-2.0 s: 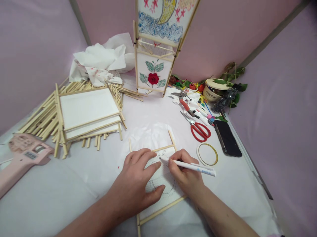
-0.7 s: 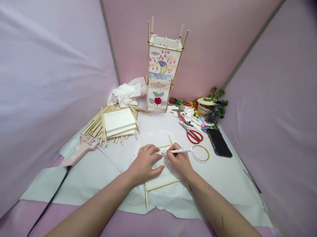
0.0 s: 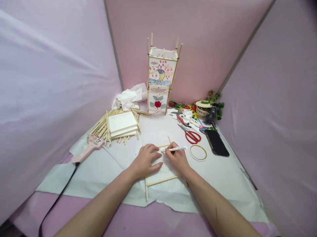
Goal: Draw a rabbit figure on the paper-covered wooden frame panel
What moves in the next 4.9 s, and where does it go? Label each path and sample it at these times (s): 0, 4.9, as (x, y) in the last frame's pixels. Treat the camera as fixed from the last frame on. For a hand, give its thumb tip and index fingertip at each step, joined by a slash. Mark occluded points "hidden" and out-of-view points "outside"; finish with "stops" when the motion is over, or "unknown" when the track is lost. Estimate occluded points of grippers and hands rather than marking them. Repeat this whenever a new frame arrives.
white pen: (174, 149) (186, 156)
left hand: (161, 164)/(164, 158) (140, 85)/(136, 84)
right hand: (168, 149)/(169, 153) (178, 150)/(178, 160)

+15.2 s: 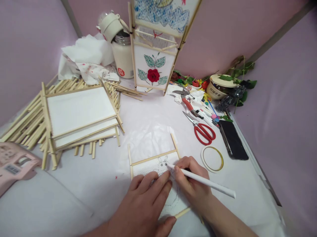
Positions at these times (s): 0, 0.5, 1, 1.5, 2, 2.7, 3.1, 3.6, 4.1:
white pen: (200, 179) (217, 191) (200, 185) (198, 183) stops
left hand: (167, 211)/(174, 182) (171, 215)/(174, 191) (169, 210)/(171, 189) stops
right hand: (177, 168)/(178, 172) (185, 172)/(186, 172) (175, 174)/(178, 174) (175, 173)/(176, 174) (174, 174)/(176, 174) (174, 173)/(175, 174) (174, 173)/(175, 174) (175, 173)/(177, 176) (174, 173)/(177, 177)

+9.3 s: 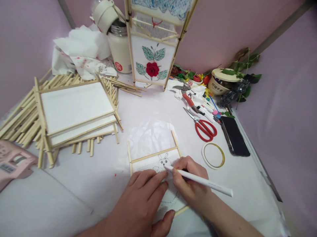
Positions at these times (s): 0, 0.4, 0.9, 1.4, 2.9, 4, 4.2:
white pen: (198, 179) (197, 179) (198, 179) (199, 178) (199, 178) (200, 176) (201, 172)

